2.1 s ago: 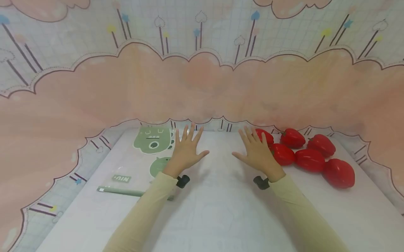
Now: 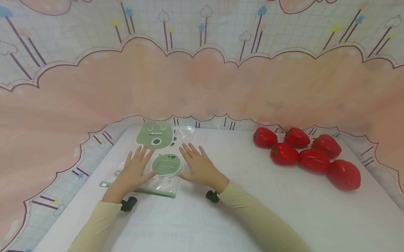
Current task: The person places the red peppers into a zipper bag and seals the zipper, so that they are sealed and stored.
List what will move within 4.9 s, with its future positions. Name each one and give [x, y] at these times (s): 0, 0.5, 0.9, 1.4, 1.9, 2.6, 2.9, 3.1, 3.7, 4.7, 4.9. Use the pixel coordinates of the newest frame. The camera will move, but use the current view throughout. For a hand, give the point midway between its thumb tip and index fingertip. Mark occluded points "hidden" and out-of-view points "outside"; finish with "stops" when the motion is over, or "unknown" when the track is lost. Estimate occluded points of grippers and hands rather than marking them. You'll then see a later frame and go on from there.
left hand: [152, 160] [145, 168] [143, 171] [143, 179] [143, 183] [145, 173] [145, 169] [142, 170] [150, 169] [156, 169] [160, 170]
right hand: [175, 161] [163, 174] [158, 181] [156, 184] [161, 185] [162, 171] [166, 170] [169, 166] [181, 156] [189, 146] [190, 145]

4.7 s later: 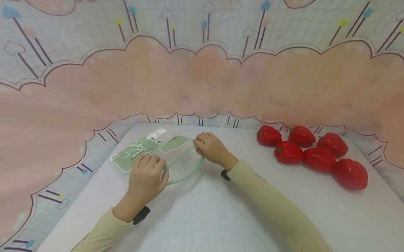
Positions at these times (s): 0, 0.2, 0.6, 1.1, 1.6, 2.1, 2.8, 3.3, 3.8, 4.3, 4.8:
left hand: [159, 166] [162, 168] [169, 163] [165, 150] [175, 155] [175, 158] [187, 152] [187, 164] [178, 149] [174, 148] [165, 140]
right hand: [192, 144] [192, 142] [194, 139] [201, 133] [201, 129] [197, 128] [197, 130] [198, 130] [196, 128] [197, 126] [203, 138]

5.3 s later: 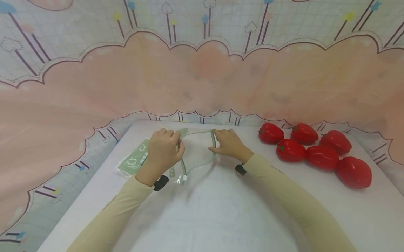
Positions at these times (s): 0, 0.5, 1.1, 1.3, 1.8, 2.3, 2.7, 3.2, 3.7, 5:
red bell pepper: [291, 150] [291, 150] [291, 150] [291, 150] [291, 150] [291, 150] [291, 150] [291, 149] [290, 150] [271, 142]
right hand: [207, 141] [206, 139] [220, 138] [229, 140] [255, 142] [278, 145] [288, 147] [292, 148] [290, 150] [272, 144]

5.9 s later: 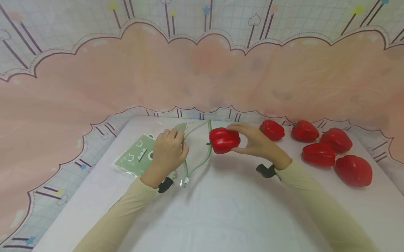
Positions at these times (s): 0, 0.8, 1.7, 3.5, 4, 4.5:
red bell pepper: [224, 140] [204, 152] [200, 155] stops
right hand: [225, 140] [202, 150] [202, 152] [293, 139] [310, 144] [318, 147]

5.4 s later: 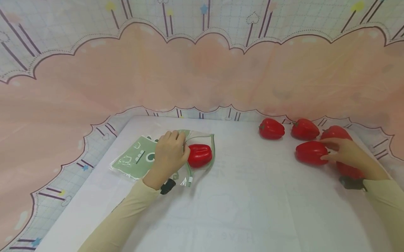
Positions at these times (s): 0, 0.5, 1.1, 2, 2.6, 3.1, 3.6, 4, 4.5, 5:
red bell pepper: [312, 153] [305, 153] [305, 153] [299, 150] [273, 145] [248, 148] [233, 151] [225, 153] [216, 152] [204, 152]
right hand: [314, 150] [308, 151] [307, 151] [303, 148] [279, 144] [254, 147] [237, 150] [228, 151] [219, 151] [208, 151]

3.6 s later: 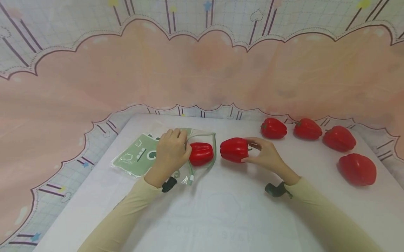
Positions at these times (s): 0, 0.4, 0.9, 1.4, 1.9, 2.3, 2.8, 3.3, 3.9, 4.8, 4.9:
red bell pepper: [235, 150] [226, 152] [218, 151] [206, 150] [202, 148] [199, 152] stops
right hand: [239, 149] [230, 150] [221, 150] [209, 150] [204, 148] [200, 151] [207, 148] [232, 135] [266, 122] [280, 123] [279, 123]

